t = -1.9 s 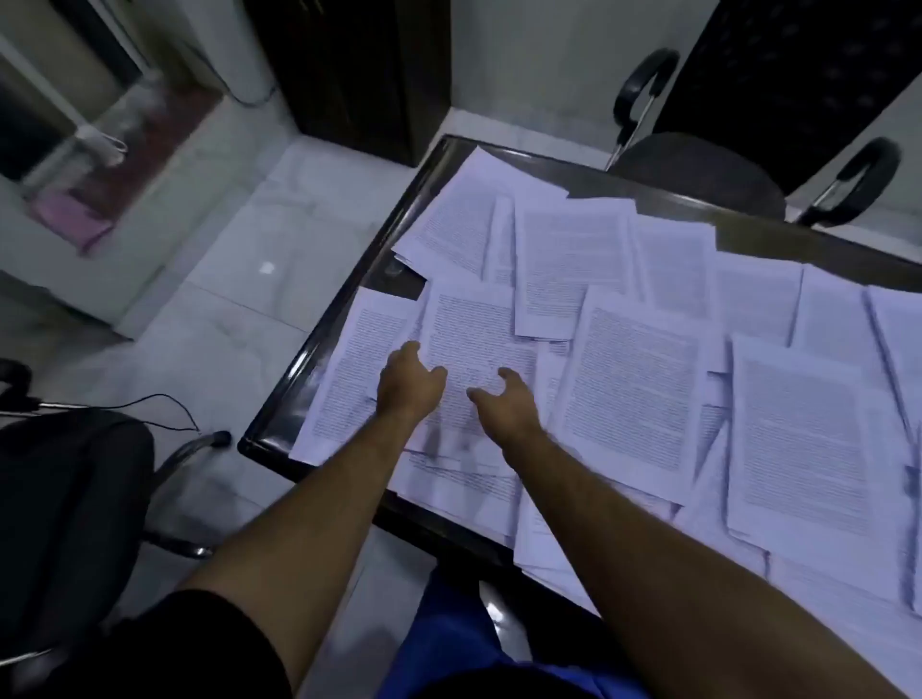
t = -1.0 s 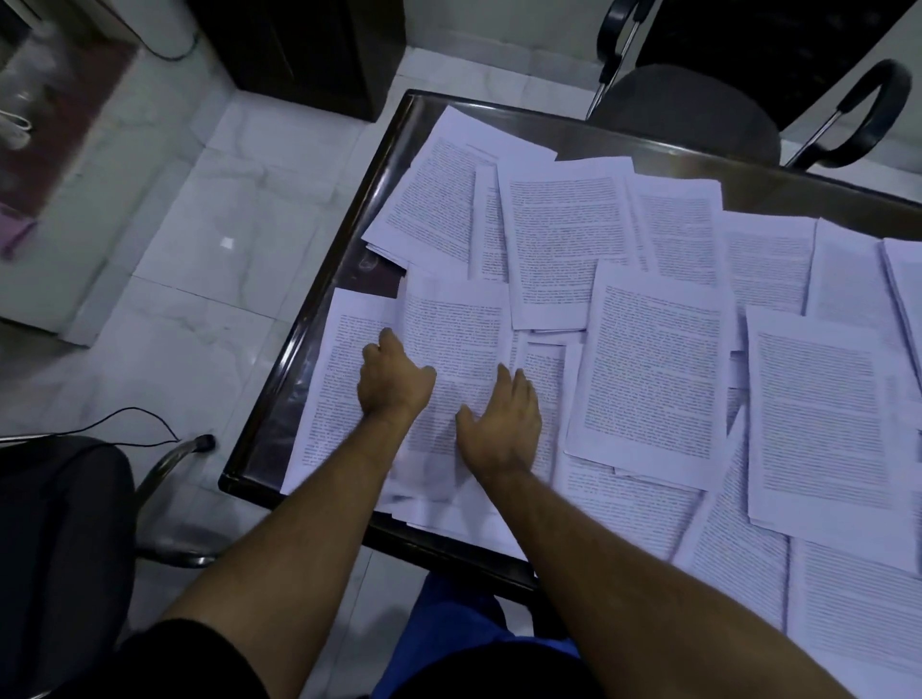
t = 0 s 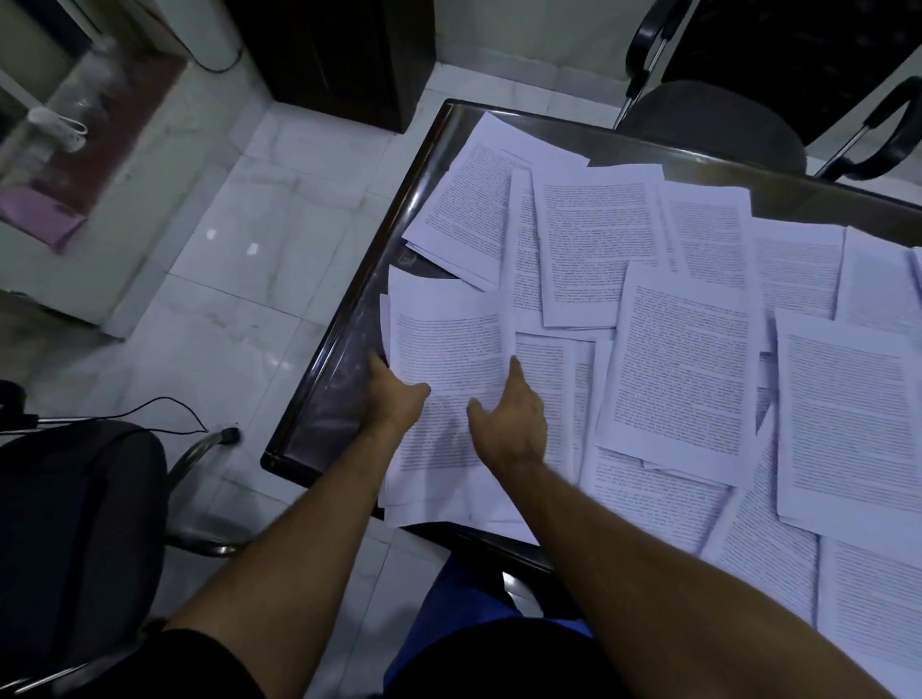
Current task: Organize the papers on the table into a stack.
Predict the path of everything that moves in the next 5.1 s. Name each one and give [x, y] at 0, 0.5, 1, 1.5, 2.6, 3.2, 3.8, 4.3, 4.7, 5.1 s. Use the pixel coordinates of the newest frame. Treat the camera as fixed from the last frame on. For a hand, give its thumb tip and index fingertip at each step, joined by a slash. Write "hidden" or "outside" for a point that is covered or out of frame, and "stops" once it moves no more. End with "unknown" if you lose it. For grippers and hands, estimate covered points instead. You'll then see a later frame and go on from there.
stack of printed papers: [447, 396] [453, 415] [450, 411] [422, 391] [422, 375] [433, 381] [489, 349] [540, 320] [592, 239] [659, 130]
left hand: [427, 388]/[394, 359] [427, 428]/[430, 404] [419, 397]/[404, 379] [360, 352]/[358, 350] [368, 323]/[363, 319] [405, 337]/[377, 312] [452, 311]/[449, 298] [496, 318]/[491, 294] [504, 292]/[418, 285] [498, 237]/[539, 245]
right hand: [474, 398]/[519, 360] [475, 399]/[527, 363] [478, 407]/[524, 366] [470, 391]/[477, 372] [463, 379]/[464, 363] [473, 358]/[484, 348] [538, 351]/[529, 346] [586, 339]/[586, 326] [619, 279]/[626, 265] [672, 225]/[691, 205]

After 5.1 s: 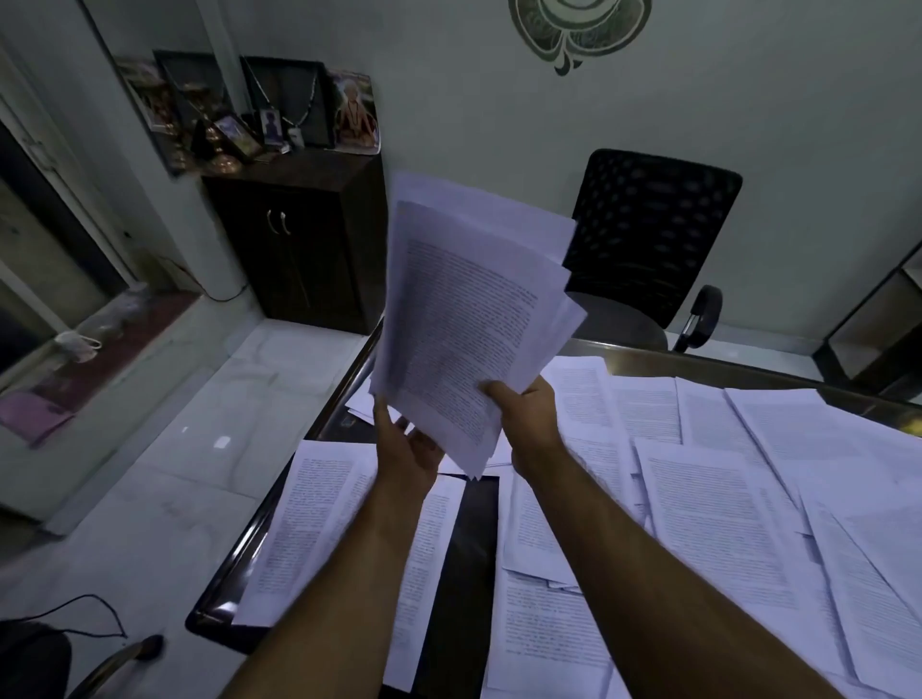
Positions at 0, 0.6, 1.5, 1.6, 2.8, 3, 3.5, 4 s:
stack of printed papers: [468, 324] [481, 329] [458, 345] [457, 349] [476, 403] [459, 420] [434, 450] [406, 452]
few loose printed sheets: [339, 540] [339, 540] [339, 540] [339, 540] [339, 540] [339, 540] [331, 552] [292, 514]
left hand: [388, 389]/[425, 395] [401, 385]/[417, 385] [404, 389]/[403, 389] [402, 393]/[400, 389] [439, 475]/[434, 458] [428, 509]/[419, 499] [356, 533]/[323, 521] [306, 514]/[285, 505]
right hand: [480, 372]/[493, 361] [498, 362]/[513, 350] [471, 359]/[478, 345] [478, 364]/[487, 348] [474, 436]/[482, 421] [472, 459]/[477, 445] [468, 483]/[473, 462] [430, 486]/[441, 468]

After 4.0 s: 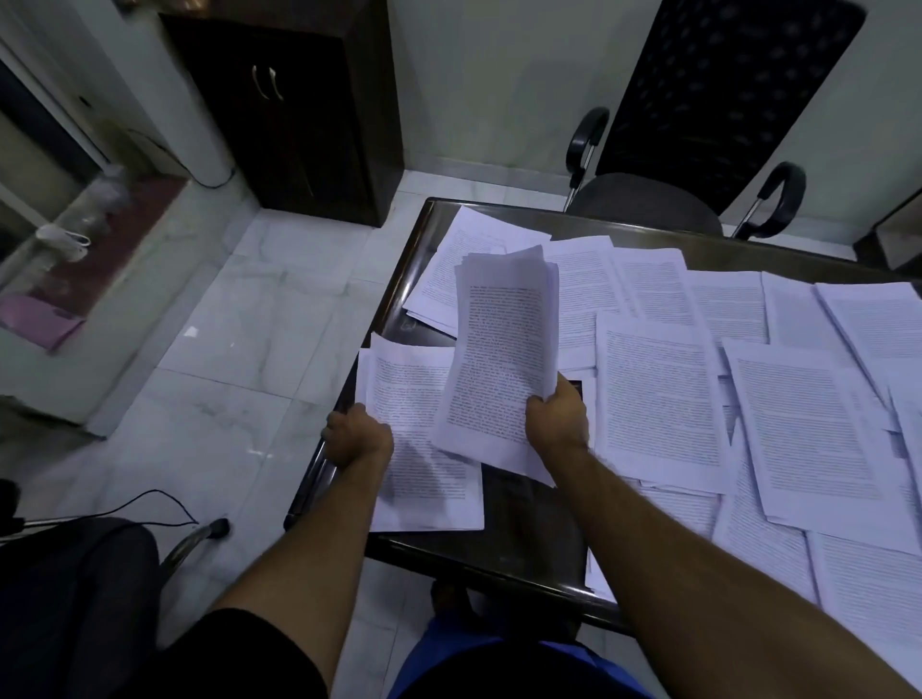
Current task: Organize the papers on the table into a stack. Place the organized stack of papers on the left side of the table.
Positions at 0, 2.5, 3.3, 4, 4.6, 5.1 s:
stack of printed papers: [500, 360] [426, 222] [425, 401] [412, 459] stops
left hand: [386, 424]/[360, 414] [401, 289]/[427, 288] [370, 391]/[372, 383] [376, 435]/[353, 418] [488, 330]/[473, 319] [535, 282]/[521, 284]
right hand: [533, 396]/[539, 377] [444, 298]/[462, 277] [469, 405]/[467, 382] [451, 435]/[485, 427] [502, 341]/[517, 333] [571, 283]/[601, 275]

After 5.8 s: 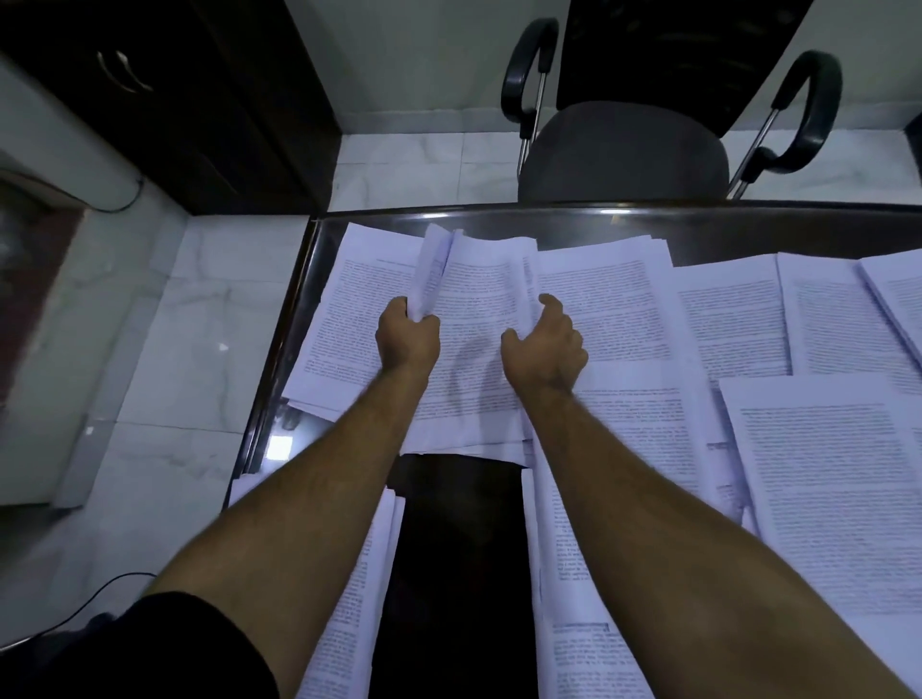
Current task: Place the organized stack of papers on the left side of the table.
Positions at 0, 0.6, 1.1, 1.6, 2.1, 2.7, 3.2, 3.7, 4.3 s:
thin bunch of printed papers: [475, 343] [413, 343] [392, 348] [357, 392] [313, 413] [406, 425] [409, 363] [381, 302] [329, 307]
left hand: [432, 319]/[423, 314] [363, 322]/[369, 293] [352, 323]/[372, 318] [309, 378]/[314, 341] [252, 462]/[261, 422] [291, 494]/[268, 470] [426, 522]/[428, 472] [355, 502]/[348, 452] [331, 480]/[326, 446]
right hand: [511, 329]/[547, 299] [465, 342]/[484, 317] [439, 323]/[415, 336] [409, 391]/[418, 358] [344, 467]/[361, 429] [465, 486]/[484, 440] [500, 524]/[512, 444] [469, 452]/[471, 444] [367, 457]/[368, 422]

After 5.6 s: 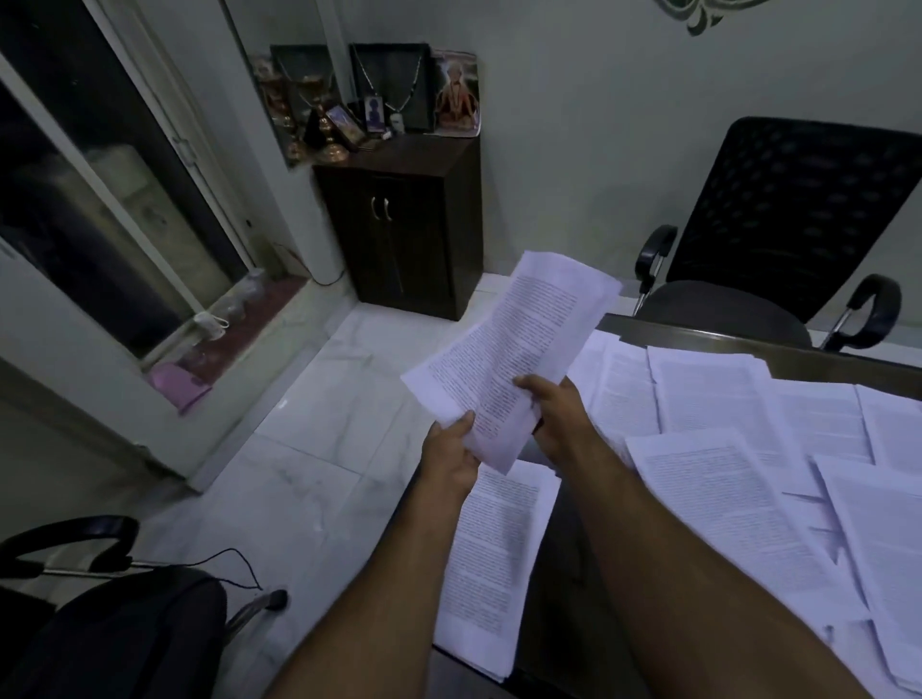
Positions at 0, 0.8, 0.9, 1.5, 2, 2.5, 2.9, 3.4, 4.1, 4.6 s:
thin bunch of printed papers: [514, 356] [476, 490] [467, 521] [468, 547] [478, 524] stops
uneven bunch of printed papers: [735, 519] [735, 519] [735, 519] [735, 519] [735, 519] [735, 518] [760, 518] [733, 506] [763, 521] [743, 548]
left hand: [484, 405]/[473, 399] [441, 458]/[442, 463] [426, 486]/[426, 486] [428, 508]/[415, 482] [539, 523]/[537, 514] [721, 538]/[665, 526] [685, 524]/[689, 528] [683, 518]/[666, 503] [721, 532]/[705, 511] [696, 516]/[701, 512]
right hand: [512, 378]/[516, 367] [499, 483]/[503, 470] [503, 514]/[506, 501] [519, 553]/[537, 536] [572, 538]/[585, 529] [767, 571]/[815, 550] [784, 579]/[805, 556] [772, 560]/[819, 543] [792, 554]/[847, 542] [776, 542]/[807, 536]

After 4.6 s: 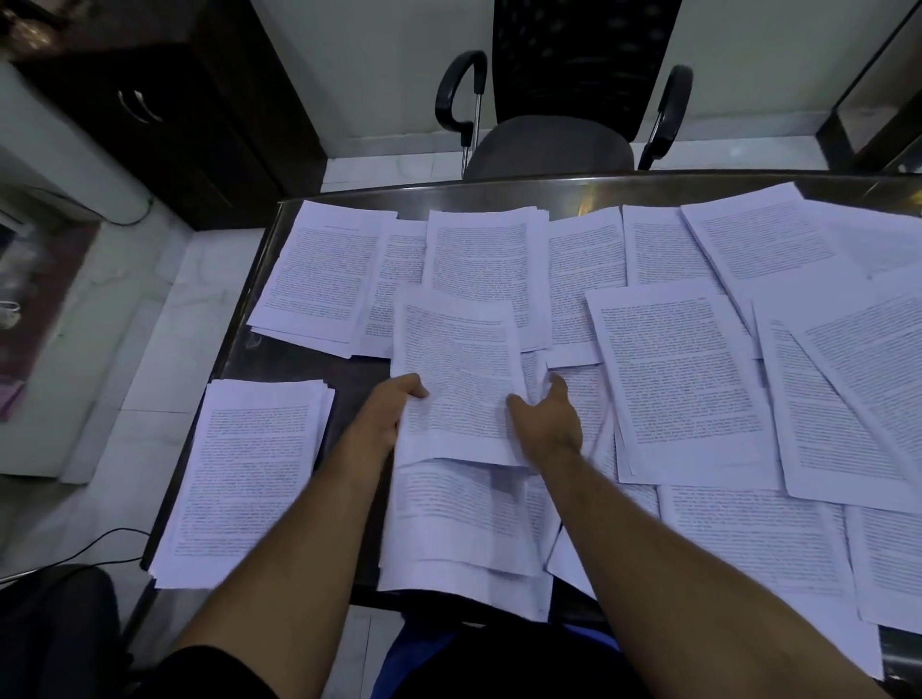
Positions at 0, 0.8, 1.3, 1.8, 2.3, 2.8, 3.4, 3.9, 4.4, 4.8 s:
uneven bunch of printed papers: [461, 418] [355, 497] [356, 430] [410, 287] [423, 276] [448, 250] [495, 6] [441, 78] [445, 101] [404, 215]
left hand: [426, 398]/[436, 391] [325, 453]/[347, 445] [339, 412]/[347, 374] [386, 307]/[375, 279] [389, 268]/[371, 255] [366, 237]/[340, 248] [387, 238]/[409, 240] [387, 221]/[401, 202] [382, 225]/[372, 198] [365, 304]/[299, 305]
right hand: [512, 396]/[551, 379] [434, 466]/[431, 458] [415, 404]/[435, 366] [462, 305]/[476, 294] [478, 276]/[489, 262] [474, 263]/[496, 241] [490, 138]/[520, 84] [482, 172]/[513, 132] [456, 183]/[473, 155] [418, 237]/[435, 219]

